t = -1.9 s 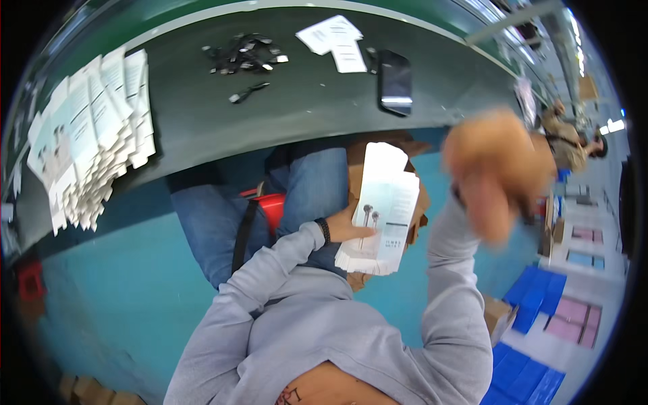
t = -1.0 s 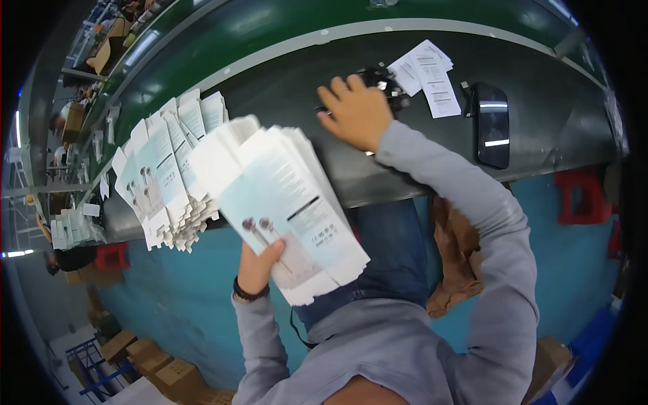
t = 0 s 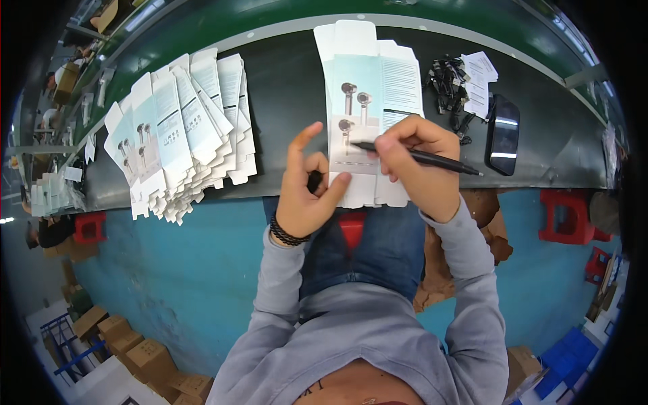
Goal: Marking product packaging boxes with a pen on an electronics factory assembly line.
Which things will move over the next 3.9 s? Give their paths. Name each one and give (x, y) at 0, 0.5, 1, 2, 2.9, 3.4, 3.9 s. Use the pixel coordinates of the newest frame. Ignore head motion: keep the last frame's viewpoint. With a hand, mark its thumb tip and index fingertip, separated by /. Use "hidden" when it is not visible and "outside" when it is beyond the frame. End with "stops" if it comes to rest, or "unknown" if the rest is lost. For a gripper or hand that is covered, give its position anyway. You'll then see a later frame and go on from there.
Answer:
black marker pen: (417, 157) (398, 172) (423, 148) (412, 169) (428, 156) (425, 159) (553, 194)
black pen cap: (315, 181) (321, 184) (315, 182) (308, 206) (267, 212) hidden hidden
flat earphone box: hidden hidden hidden (372, 116) (325, 130) hidden hidden
left hand: (343, 178)/(316, 127) (350, 179)/(326, 131) (344, 178)/(319, 131) (348, 205)/(317, 160) (293, 198)/(250, 153) (132, 200)/(120, 197) (127, 200)/(87, 212)
right hand: (384, 138)/(382, 144) (365, 156)/(381, 169) (401, 124)/(410, 141) (376, 151)/(396, 168) (412, 133)/(415, 146) (381, 147)/(388, 140) (544, 177)/(547, 153)

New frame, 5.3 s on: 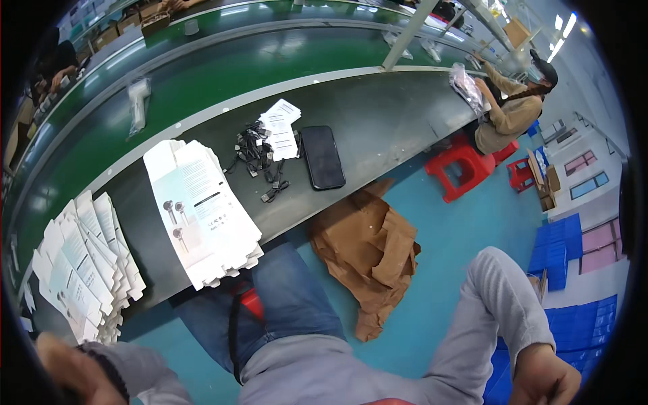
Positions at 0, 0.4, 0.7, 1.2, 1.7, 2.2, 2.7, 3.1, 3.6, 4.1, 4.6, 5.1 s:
black marker pen: hidden (548, 376) (398, 253) (345, 251) (313, 250) (310, 261) (481, 265) (492, 397) (475, 325) (253, 253) (217, 244) (218, 241)
black pen cap: hidden hidden (149, 311) hidden hidden hidden hidden hidden hidden (183, 282) stops
left hand: (78, 353)/(40, 312) (100, 337)/(72, 305) (163, 297)/(144, 273) unknown

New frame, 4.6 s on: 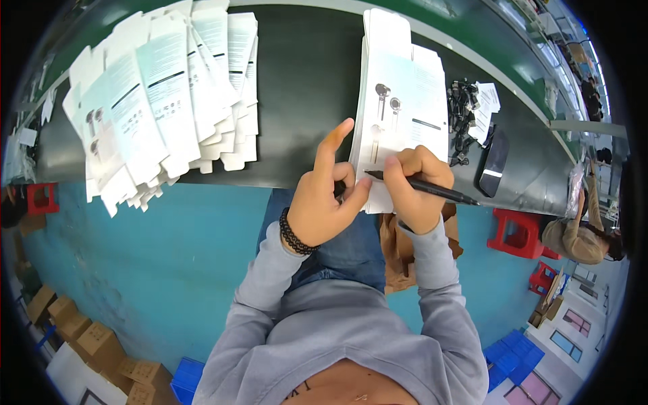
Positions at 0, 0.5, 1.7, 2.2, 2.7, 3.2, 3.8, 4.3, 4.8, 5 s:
black marker pen: (423, 187) (434, 189) (432, 189) (436, 194) (430, 185) (426, 187) (425, 191) (422, 180) (428, 183) (417, 203)
black pen cap: (339, 188) (338, 189) (341, 195) (337, 199) (213, 209) (102, 219) (109, 216) (115, 214) (260, 229) hidden
flat earphone box: hidden hidden (406, 118) (394, 123) (264, 87) (127, 95) (129, 118) hidden hidden hidden
flat earphone box: hidden hidden hidden hidden (406, 118) (406, 118) (363, 128) (116, 109) (136, 109) (136, 109)
flat earphone box: hidden hidden hidden hidden hidden hidden hidden (406, 124) (406, 124) (386, 143)
left hand: (363, 183)/(341, 123) (361, 187)/(346, 128) (373, 199)/(355, 146) (365, 197)/(348, 145) (186, 173)/(124, 140) (109, 183)/(68, 184) (333, 215)/(309, 159) (126, 180)/(77, 165) (282, 215)/(243, 162) (330, 221)/(300, 163)
right hand: (389, 161)/(406, 180) (411, 161)/(424, 179) (400, 163)/(415, 182) (408, 173)/(424, 189) (401, 162)/(415, 180) (396, 162)/(411, 180) (405, 165)/(418, 185) (392, 154)/(407, 174) (394, 164)/(411, 183) (383, 186)/(405, 201)

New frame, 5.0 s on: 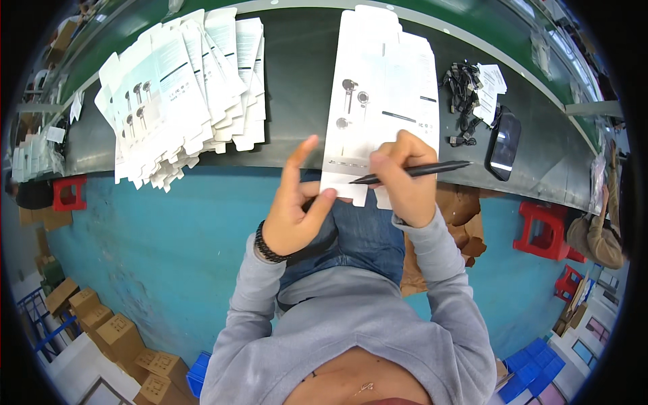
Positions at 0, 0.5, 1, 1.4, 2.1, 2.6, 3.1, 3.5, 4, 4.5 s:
black marker pen: (411, 172) (419, 154) (419, 156) (439, 154) (414, 155) (437, 157) (408, 154) (413, 158) (414, 152) (405, 154)
black pen cap: hidden hidden hidden hidden (233, 184) (169, 181) (115, 179) (293, 191) (225, 192) (156, 194)
flat earphone box: (377, 116) (150, 93) (153, 101) hidden hidden hidden hidden hidden hidden hidden
flat earphone box: hidden (394, 99) (390, 104) (236, 101) (161, 95) (161, 95) hidden hidden hidden hidden
flat earphone box: hidden hidden hidden (395, 100) (395, 100) (308, 115) (172, 87) (172, 87) hidden hidden
flat earphone box: hidden hidden hidden hidden hidden (395, 99) (395, 99) (387, 103) (202, 78) (244, 65)
left hand: (329, 193)/(302, 141) (153, 163)/(113, 149) (288, 184)/(263, 147) (202, 174)/(155, 142) (253, 164)/(227, 140) (267, 180)/(224, 133) (130, 141)/(95, 143) (316, 182)/(296, 137) (186, 158)/(136, 122) (170, 155)/(131, 153)
right hand: (376, 156)/(398, 170) (385, 133)/(401, 150) (380, 140)/(398, 157) (405, 129)/(421, 149) (380, 137)/(397, 150) (405, 132)/(419, 148) (375, 132)/(390, 147) (372, 142)/(389, 156) (383, 131)/(397, 147) (374, 131)/(390, 146)

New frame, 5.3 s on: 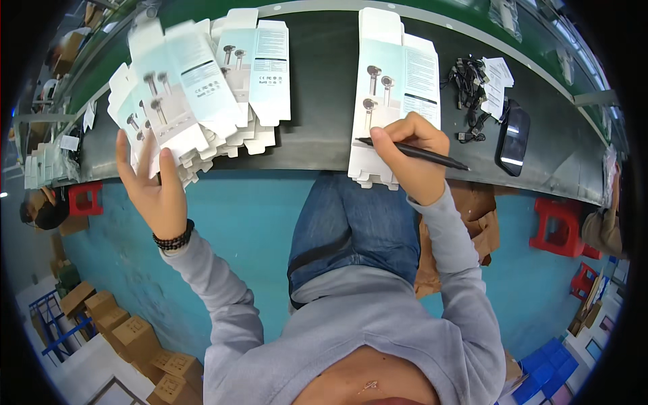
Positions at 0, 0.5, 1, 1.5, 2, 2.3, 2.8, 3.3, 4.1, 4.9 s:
black marker pen: (413, 153) (403, 152) (408, 160) (465, 152) (438, 146) (412, 150) (402, 157) (466, 152) (418, 148) (425, 153)
black pen cap: (159, 179) (316, 184) (305, 213) (231, 203) (165, 193) (300, 190) (321, 186) (281, 194) (212, 209) (322, 179)
flat earphone box: (396, 98) (396, 98) (380, 99) (354, 87) (193, 86) (261, 46) stops
flat earphone box: hidden hidden hidden hidden (395, 97) (395, 97) (395, 97) (381, 94) (180, 104) (180, 104)
left hand: (166, 151)/(125, 132) (336, 166)/(320, 126) (335, 196)/(297, 150) (308, 172)/(263, 126) (165, 164)/(122, 163) (319, 175)/(298, 134) (345, 174)/(328, 134) (346, 174)/(318, 120) (231, 179)/(196, 159) (352, 166)/(322, 122)
right hand: (381, 132)/(398, 144) (373, 131)/(387, 146) (378, 141)/(397, 158) (455, 122)/(463, 143) (408, 119)/(422, 135) (382, 131)/(396, 145) (369, 143)/(384, 150) (442, 124)/(448, 141) (386, 130)/(402, 144) (399, 133)/(414, 148)

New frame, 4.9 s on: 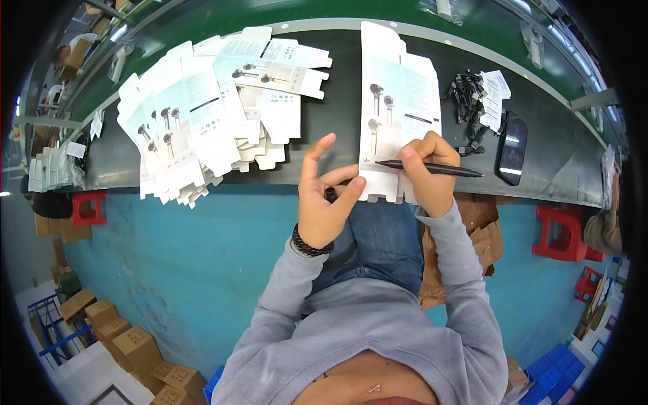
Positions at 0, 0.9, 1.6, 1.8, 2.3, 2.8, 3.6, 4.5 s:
black marker pen: (428, 168) (417, 168) (456, 165) (422, 165) (420, 165) (449, 181) (414, 165) (432, 159)
black pen cap: (331, 194) (323, 208) (263, 219) (197, 197) (315, 210) (307, 222) (326, 204) (185, 199)
flat earphone box: (399, 114) (261, 90) hidden hidden hidden hidden hidden hidden
flat earphone box: hidden (401, 116) (321, 118) (235, 101) (315, 80) stops
flat earphone box: hidden hidden (401, 117) (401, 117) (401, 117) (381, 125) (251, 93) (251, 93)
flat earphone box: hidden hidden hidden hidden hidden hidden (401, 115) (220, 103)
left hand: (360, 181)/(332, 140) (343, 191)/(324, 158) (286, 194)/(241, 153) (216, 169)/(173, 145) (337, 193)/(318, 161) (331, 202)/(300, 160) (350, 189)/(337, 155) (207, 176)/(148, 147)
right hand: (404, 150)/(417, 163) (388, 149)/(403, 165) (428, 139)/(441, 160) (394, 149)/(408, 163) (389, 150)/(403, 164) (426, 157)/(440, 174) (385, 149)/(398, 161) (403, 140)/(415, 156)

